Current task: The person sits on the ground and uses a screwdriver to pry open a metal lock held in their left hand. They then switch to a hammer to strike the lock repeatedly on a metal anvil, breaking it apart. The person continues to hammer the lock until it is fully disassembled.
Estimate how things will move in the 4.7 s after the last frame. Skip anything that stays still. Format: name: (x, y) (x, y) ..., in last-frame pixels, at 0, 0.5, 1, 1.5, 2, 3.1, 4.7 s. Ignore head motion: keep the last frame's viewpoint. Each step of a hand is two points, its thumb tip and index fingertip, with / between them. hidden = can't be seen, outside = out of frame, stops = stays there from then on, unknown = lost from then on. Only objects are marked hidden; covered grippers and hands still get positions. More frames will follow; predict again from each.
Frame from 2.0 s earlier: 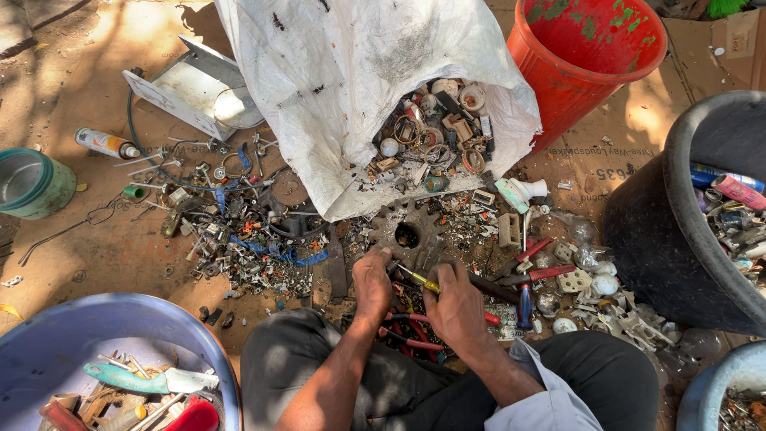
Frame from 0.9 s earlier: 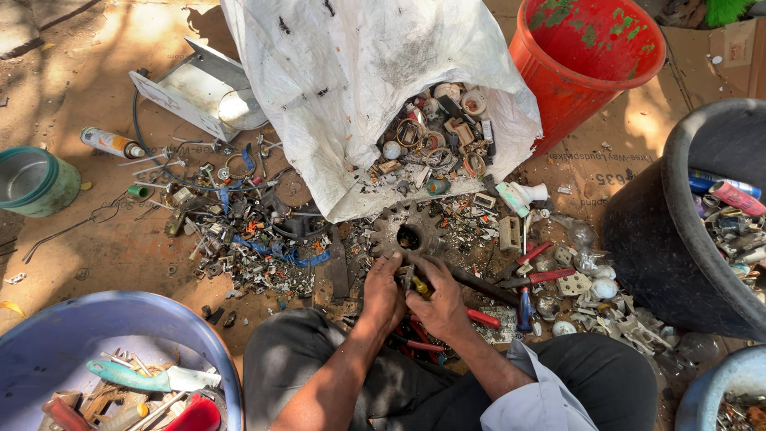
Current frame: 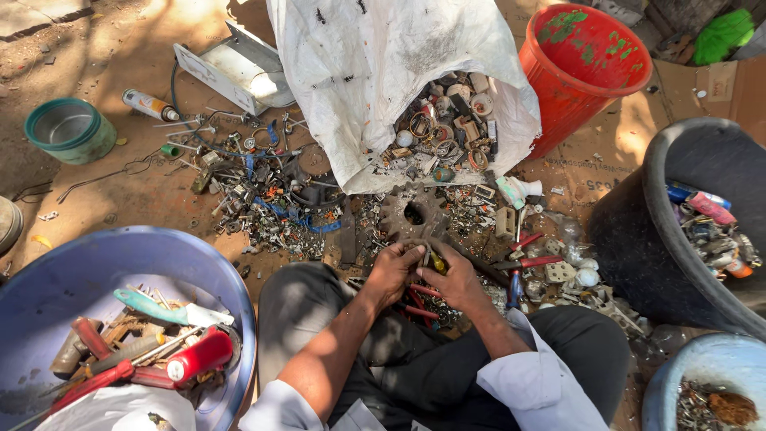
yellow-handled screwdriver: (436, 259) (441, 296) (438, 292) (455, 275) (447, 275) (455, 272) (446, 258)
small metal lock: (420, 255) (424, 287) (418, 288) (438, 277) (431, 275) (387, 257) hidden
left hand: (422, 245)/(428, 243) (429, 272)/(435, 267) (415, 264)/(424, 271) (422, 272)/(423, 267) (419, 276)/(422, 268) (374, 237)/(393, 243) (384, 223)/(394, 213)
right hand: (421, 272)/(430, 241) (426, 307)/(434, 265) (426, 309)/(433, 269) (444, 295)/(437, 260) (438, 289)/(436, 262) (448, 281)/(445, 248) (440, 269)/(436, 241)

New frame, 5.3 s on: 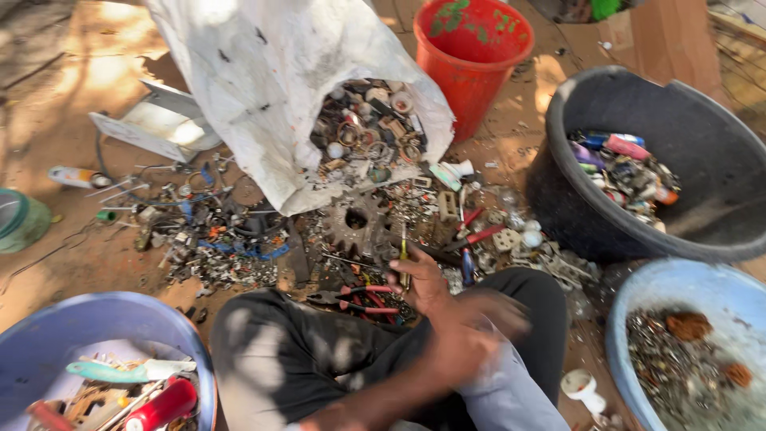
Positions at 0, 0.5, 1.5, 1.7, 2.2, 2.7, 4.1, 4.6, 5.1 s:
yellow-handled screwdriver: (403, 259) (392, 296) (397, 271) (398, 270) (396, 283) (399, 280) (373, 289) (390, 305) (369, 291)
small metal lock: hidden (374, 268) (365, 259) (365, 259) (369, 260) (362, 263) (343, 273) stops
left hand: (510, 337)/(514, 322) (382, 280)/(366, 253) (349, 259)/(350, 259) (351, 260)/(353, 259) (365, 271)/(361, 253) (361, 270)/(355, 255) (329, 251)/(346, 257) (333, 250)/(357, 261) (342, 254)/(353, 270)
right hand: (395, 261)/(390, 242) (393, 267)/(378, 277) (379, 263)/(377, 269) (380, 263)/(377, 268) (385, 265)/(377, 273) (381, 269)/(376, 261) (369, 289)/(363, 283) (376, 285)/(365, 291) (364, 299)/(364, 283)

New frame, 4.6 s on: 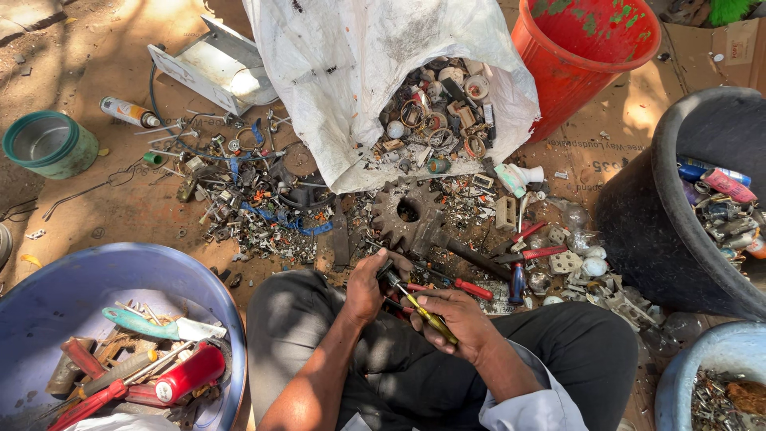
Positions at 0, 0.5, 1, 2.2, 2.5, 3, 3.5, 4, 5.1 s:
yellow-handled screwdriver: (427, 315) (407, 297) (420, 305) (410, 321) stops
small metal lock: (389, 274) (390, 279) (333, 253) (370, 230) (370, 230) (373, 230) (374, 231) (375, 226) hidden
steel hammer with dark handle: (469, 255) (469, 255) (469, 255) (449, 237) (445, 238) (437, 236) (426, 231) (427, 228) (420, 239)
left hand: (380, 251)/(404, 266) (387, 255)/(396, 274) (339, 240)/(347, 242) (377, 234)/(365, 217) (378, 233)/(365, 215) (383, 238)/(373, 216) (372, 236)/(375, 230) (378, 225)/(377, 220) (377, 234)/(382, 223)
right hand: (422, 298)/(407, 300) (408, 311)/(408, 292) (419, 314)/(412, 305) (443, 245)/(454, 229) (454, 259)/(456, 243) (442, 256)/(444, 253) (418, 248)/(422, 250) (423, 247)/(419, 247) (415, 248)/(421, 257)

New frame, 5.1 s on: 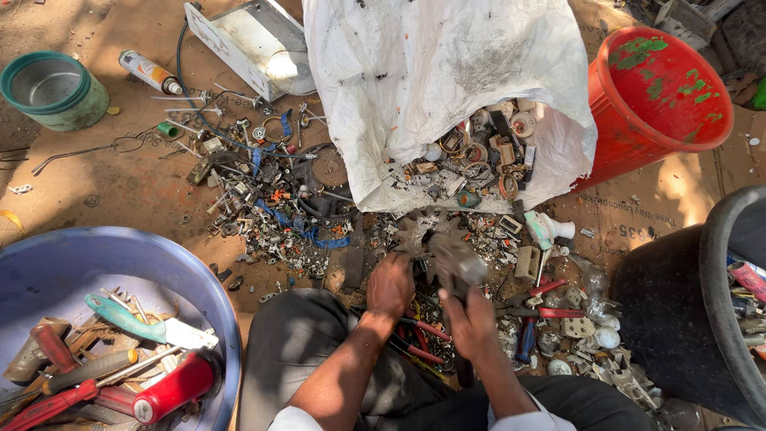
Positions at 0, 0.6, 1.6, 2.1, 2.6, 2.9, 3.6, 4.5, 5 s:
steel hammer with dark handle: (456, 287) (449, 282) (441, 274) (433, 268) (440, 274) (438, 267) (431, 268) (468, 283) (478, 285)
left hand: (403, 264)/(409, 253) (408, 256)/(408, 255) (417, 265)/(403, 231) (421, 262)/(400, 229) (419, 262)/(399, 232) (419, 265)/(400, 233) (421, 263)/(402, 234) stops
right hand: (444, 292)/(447, 301) (436, 290)/(437, 294) (430, 283)/(435, 282) (428, 279)/(441, 278) (436, 280)/(449, 269) (435, 277)/(439, 278) (430, 281)/(442, 282) (443, 285)/(445, 276) (452, 283)/(453, 276)

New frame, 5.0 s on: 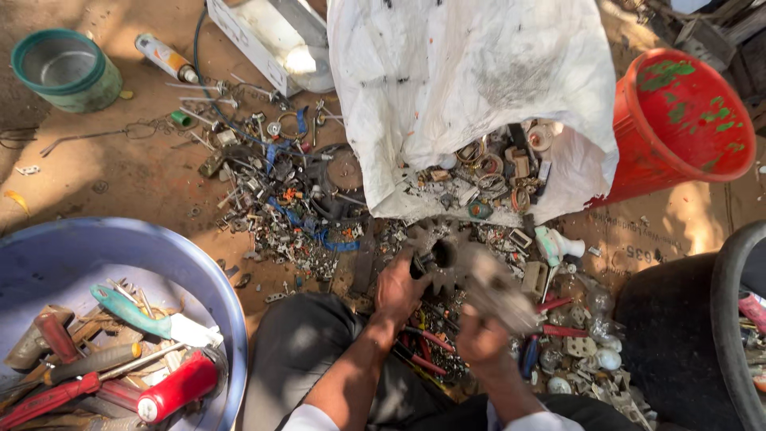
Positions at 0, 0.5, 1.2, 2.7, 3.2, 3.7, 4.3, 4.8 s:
steel hammer with dark handle: (491, 302) (457, 286) (487, 289) (464, 314) (468, 305) (464, 293) (493, 298) (478, 289)
left hand: (432, 275)/(419, 247) (430, 274)/(423, 245) (434, 276)/(417, 247) (425, 272)/(430, 250) (422, 279)/(422, 266) (416, 279)/(419, 274) (416, 279)/(418, 273) (420, 274)/(421, 268)
right hand: (465, 297)/(466, 290) (453, 297)/(456, 288) (470, 304)/(472, 303) (462, 306)/(454, 315) (464, 304)/(459, 310) (457, 306)/(464, 307) (476, 308)/(485, 308) (465, 305)/(473, 299)

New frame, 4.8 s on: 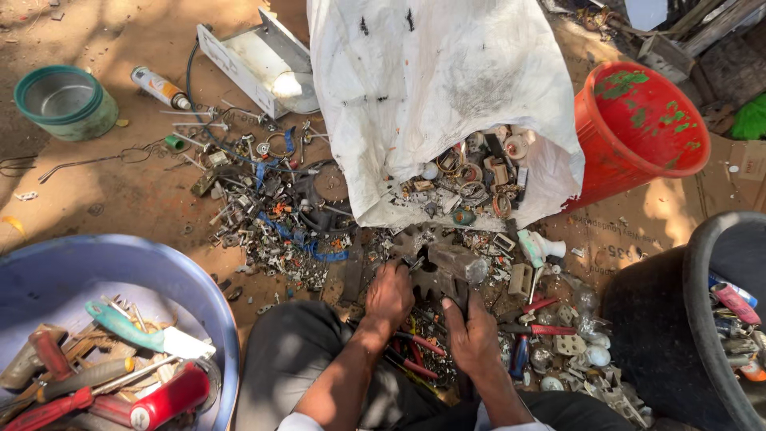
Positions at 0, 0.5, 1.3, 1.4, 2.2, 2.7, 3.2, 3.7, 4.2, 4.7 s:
steel hammer with dark handle: (457, 286) (469, 289) (461, 287) (474, 294) (451, 283) (452, 281) (460, 280) (473, 290) (470, 292) (459, 283)

